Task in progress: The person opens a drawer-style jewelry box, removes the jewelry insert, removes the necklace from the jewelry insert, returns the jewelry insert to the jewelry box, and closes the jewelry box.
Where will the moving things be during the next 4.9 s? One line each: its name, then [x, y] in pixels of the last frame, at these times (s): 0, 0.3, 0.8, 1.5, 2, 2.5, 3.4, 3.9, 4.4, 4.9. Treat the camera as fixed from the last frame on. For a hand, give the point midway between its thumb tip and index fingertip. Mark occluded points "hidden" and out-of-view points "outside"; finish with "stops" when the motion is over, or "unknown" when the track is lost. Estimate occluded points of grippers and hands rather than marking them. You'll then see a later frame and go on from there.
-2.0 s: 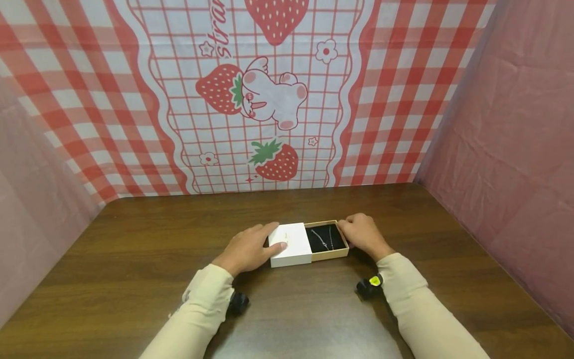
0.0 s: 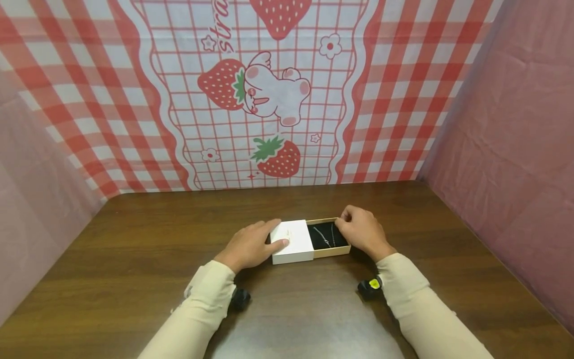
right hand: [345, 221] [344, 223] [343, 227] [342, 230] [342, 232] stops

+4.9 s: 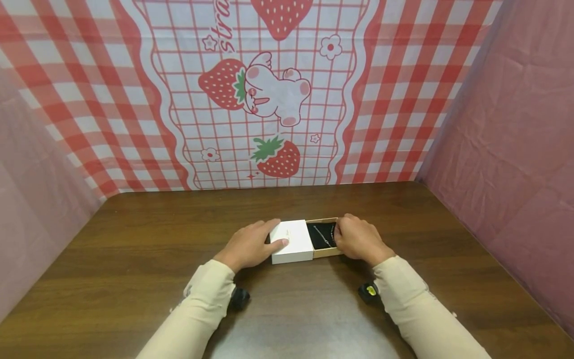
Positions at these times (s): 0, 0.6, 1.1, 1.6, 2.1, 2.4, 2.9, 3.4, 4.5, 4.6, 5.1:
black foam jewelry insert: [326, 235] [326, 233] [326, 230] [326, 226] [326, 223] [326, 222] [325, 221] [325, 216] [323, 211] [323, 210] [321, 206]
silver necklace: [325, 236] [326, 234] [328, 232] [328, 228] [328, 225] [327, 224] [326, 223] [326, 220] [323, 217] stops
right hand: [344, 234] [343, 232] [345, 228] [344, 222] [344, 219] [344, 218] [343, 217] [342, 213] [341, 211] stops

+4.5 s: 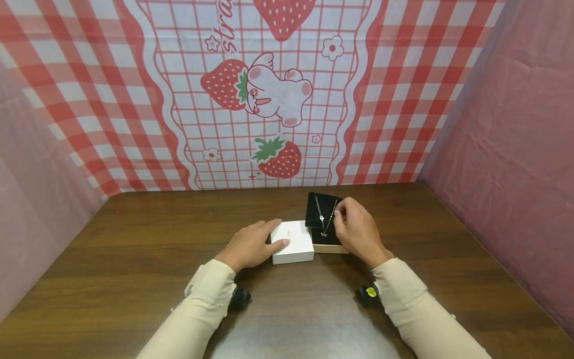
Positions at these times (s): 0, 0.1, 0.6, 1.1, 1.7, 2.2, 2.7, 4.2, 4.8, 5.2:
black foam jewelry insert: [324, 211] [324, 210] [322, 207] [323, 206] [322, 205] [322, 204] [321, 203] [317, 202] [313, 203] [309, 204]
silver necklace: [324, 217] [324, 216] [323, 214] [323, 213] [323, 212] [322, 212] [320, 211] [314, 212] [310, 213] [306, 215]
right hand: [342, 212] [342, 211] [341, 209] [341, 206] [343, 199] [342, 198] [342, 199] [339, 204] [336, 207] [333, 210]

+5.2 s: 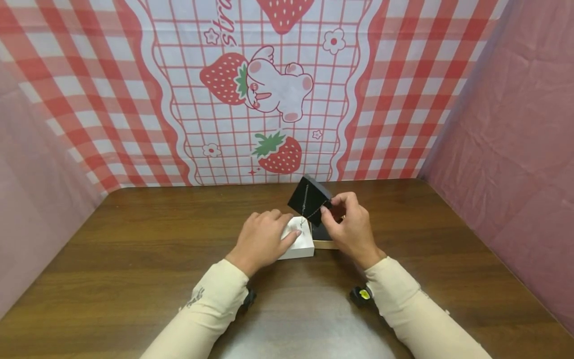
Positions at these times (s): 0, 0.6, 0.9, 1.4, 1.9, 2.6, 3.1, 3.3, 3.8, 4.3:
black foam jewelry insert: [309, 200] [304, 204] [302, 204] [301, 205] [302, 205] [302, 206] [302, 206] [302, 207] [303, 212] [302, 214]

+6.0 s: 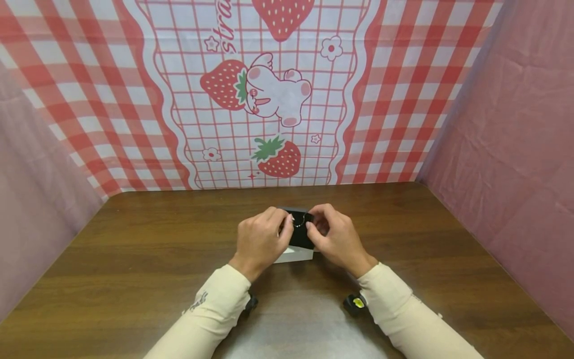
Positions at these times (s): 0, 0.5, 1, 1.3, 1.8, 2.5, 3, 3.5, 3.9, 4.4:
black foam jewelry insert: [297, 227] [297, 228] [297, 228] [297, 229] [297, 230] [297, 231] [298, 236] [300, 240] [301, 244] [300, 250]

